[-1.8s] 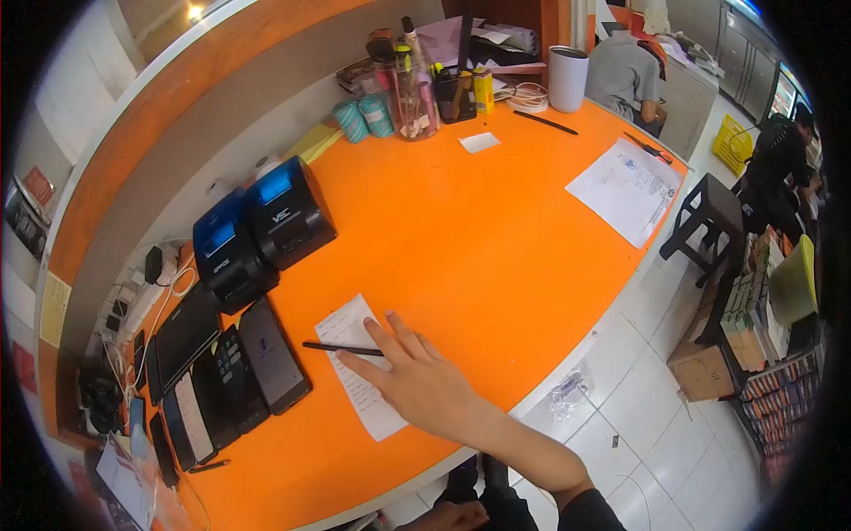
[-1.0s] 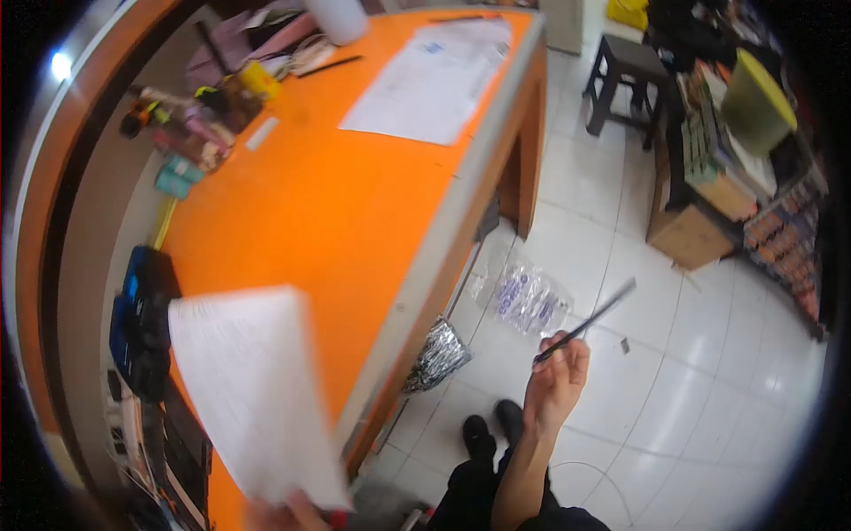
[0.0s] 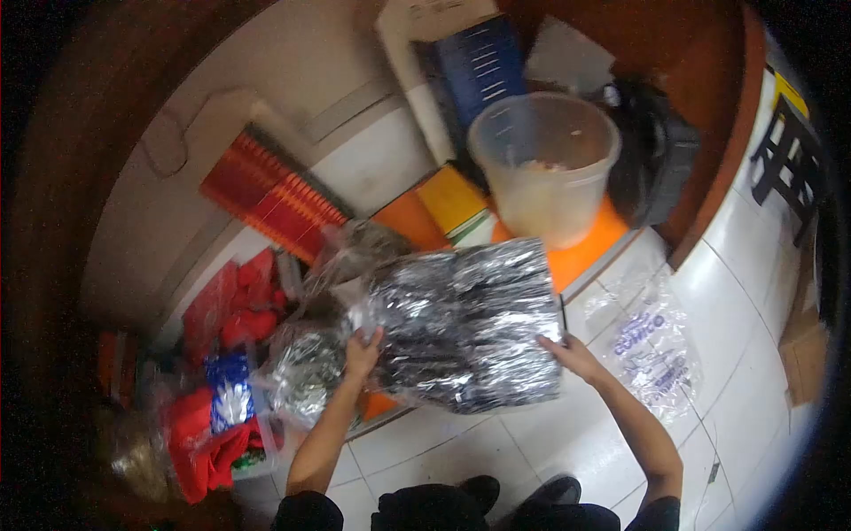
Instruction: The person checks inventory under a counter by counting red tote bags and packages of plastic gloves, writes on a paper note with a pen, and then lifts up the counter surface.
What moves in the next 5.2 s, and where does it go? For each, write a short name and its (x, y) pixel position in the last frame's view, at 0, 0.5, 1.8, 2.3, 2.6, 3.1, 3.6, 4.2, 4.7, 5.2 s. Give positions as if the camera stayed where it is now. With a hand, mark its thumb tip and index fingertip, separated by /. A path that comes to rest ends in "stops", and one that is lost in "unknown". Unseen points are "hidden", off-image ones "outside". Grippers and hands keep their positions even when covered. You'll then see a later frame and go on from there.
black pen: (564, 320) hidden (458, 323) (450, 333) (393, 353) stops
handwritten paper note: (356, 305) (352, 327) (425, 347) (390, 349) stops
large clear bag of wrapped black utensils: (463, 325) (479, 383) (360, 254) stops
stack of red tote bags: (206, 445) (206, 445) (206, 445) (206, 445) (206, 445) (206, 445) (203, 441) (153, 397) (263, 333) (269, 364)
left hand: (379, 328)/(369, 328) (364, 369)/(370, 365) (441, 382)/(446, 369) (392, 398)/(392, 374) (187, 454)/(159, 447) (202, 469)/(207, 467) (173, 449)/(186, 445) (100, 411)/(107, 393) (248, 396)/(257, 386) (246, 422)/(236, 403)
right hand: (542, 341)/(553, 339) (573, 441)/(580, 427) (444, 340)/(447, 339) (458, 332)/(457, 332) (397, 360)/(390, 359) (309, 391)/(302, 392) (313, 395)/(308, 396) (327, 390)/(318, 392) (288, 307)/(283, 318) (308, 351)/(311, 326)

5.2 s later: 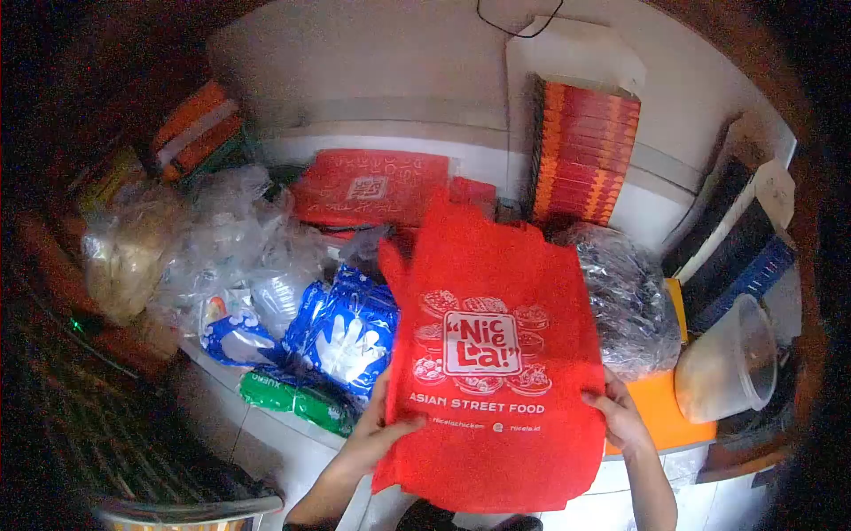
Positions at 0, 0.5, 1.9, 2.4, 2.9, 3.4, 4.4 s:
stack of red tote bags: (488, 352) (419, 363) (546, 327) (550, 324) (584, 314) (538, 325) (539, 324)
left hand: (423, 420)/(403, 367) (342, 445)/(337, 409) (466, 395)/(471, 374) (453, 384)/(465, 355) (507, 427)/(500, 397) (464, 410)/(471, 401) (501, 394)/(502, 383)
right hand: (584, 396)/(585, 363) (499, 375)/(516, 329) (589, 378)/(578, 353) (545, 415)/(556, 399) (663, 324)/(667, 320) (532, 420)/(544, 408) (556, 407)/(565, 399)

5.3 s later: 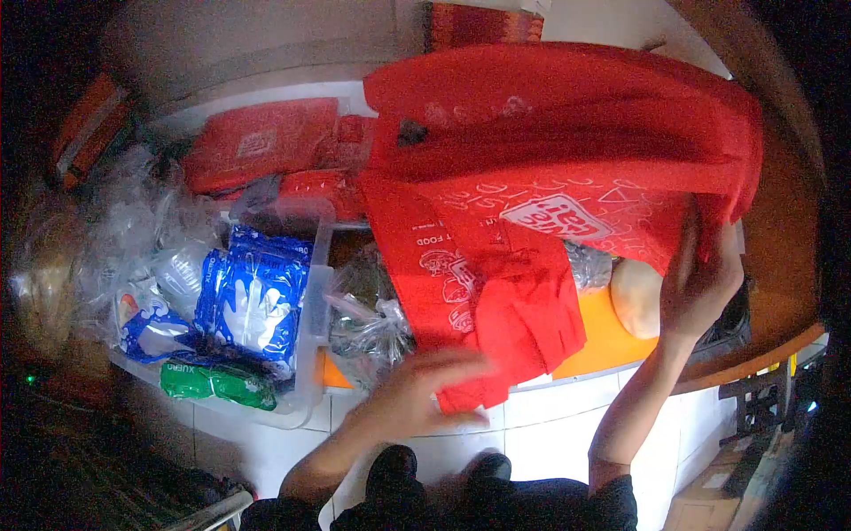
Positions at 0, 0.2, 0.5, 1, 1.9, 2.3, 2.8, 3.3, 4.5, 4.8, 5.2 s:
stack of red tote bags: (525, 212) (525, 209) (562, 213) (688, 294) (715, 349) (610, 134) (446, 253) (442, 251) (424, 257) (424, 253) (431, 261)
left hand: (478, 409)/(481, 358) (403, 219)/(372, 197) (389, 197)/(396, 198) (515, 294)/(506, 285) (664, 509)/(741, 449) (520, 153)/(524, 109) (365, 247)/(356, 229) (361, 223)/(377, 219) (371, 223)/(375, 206) (357, 226)/(363, 217) (378, 239)/(392, 223)
right hand: (693, 209)/(693, 189) (692, 208)/(690, 189) (781, 245)/(779, 232) unknown

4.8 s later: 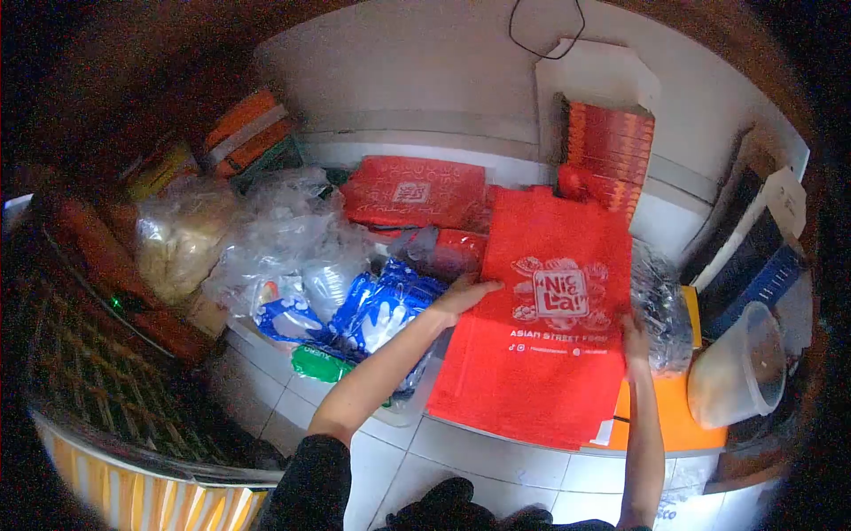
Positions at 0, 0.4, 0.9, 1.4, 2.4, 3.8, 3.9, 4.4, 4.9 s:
black pen: (617, 419) (617, 419) (617, 419) (617, 419) (650, 430) (638, 433) (643, 434) (605, 397) (613, 398)
stack of red tote bags: (543, 316) (547, 323) (432, 81) (408, 186) stops
green pack of plastic gloves: (323, 365) (323, 365) (323, 365) (323, 365) (323, 365) (323, 365) (323, 365) (323, 365) (357, 367)
left hand: (501, 283)/(504, 277) (520, 295)/(530, 286) (389, 105)/(391, 98) (393, 202)/(387, 192) (592, 460)/(597, 432) (597, 457)/(599, 434) (595, 459)/(598, 435) (572, 455)/(584, 430) (335, 376)/(357, 347)
right hand: (622, 317)/(619, 304) (608, 327)/(611, 316) (637, 302)/(639, 294) (667, 303)/(668, 300) (629, 419)/(630, 417) (620, 415)/(620, 425) (627, 415)/(625, 426) (613, 411)/(621, 395) (628, 420)/(628, 414)

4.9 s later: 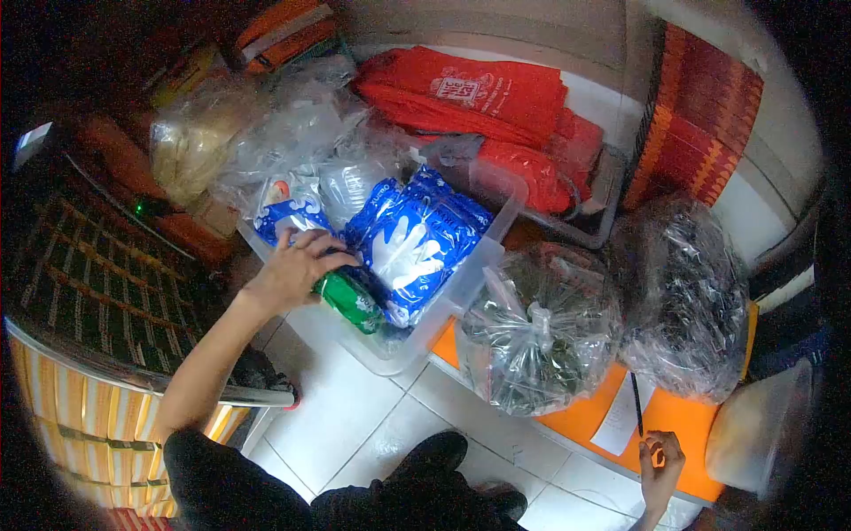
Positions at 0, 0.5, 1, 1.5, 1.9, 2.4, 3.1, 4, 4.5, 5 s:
green pack of plastic gloves: (343, 292) (287, 241) (585, 394) (621, 483) (599, 465) (596, 474) (579, 463) stops
left hand: (318, 299)/(350, 268) (236, 238)/(225, 219) (470, 358)/(470, 340) (609, 520)/(643, 428) (597, 479)/(605, 421) (560, 488)/(581, 484) (528, 485)/(556, 471) (526, 492)/(537, 482) (530, 498)/(537, 488) (533, 494)/(545, 484)
right hand: (647, 449)/(650, 442) (622, 450)/(626, 444) (587, 486)/(634, 428) (588, 511)/(613, 494) outside/(614, 473) (604, 495)/(630, 453) (589, 484)/(600, 471) (574, 500)/(588, 489) stops

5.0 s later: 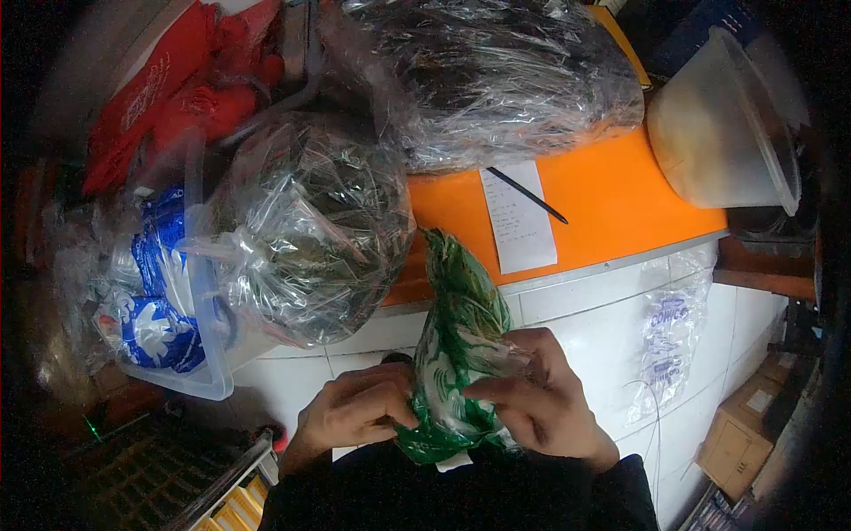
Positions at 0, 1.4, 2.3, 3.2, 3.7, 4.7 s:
green pack of plastic gloves: (461, 358) (463, 358) (473, 356) (472, 355) (493, 343) (453, 338)
left hand: (417, 428)/(408, 417) (414, 430)/(417, 410) (426, 438)/(440, 418) (457, 440)/(476, 396) (449, 412)/(458, 392) (361, 351)/(418, 349)
right hand: (486, 411)/(478, 391) (499, 402)/(489, 382) (513, 421)/(469, 415) (490, 409)/(501, 376) (538, 386)/(543, 361) (465, 402)/(465, 330)

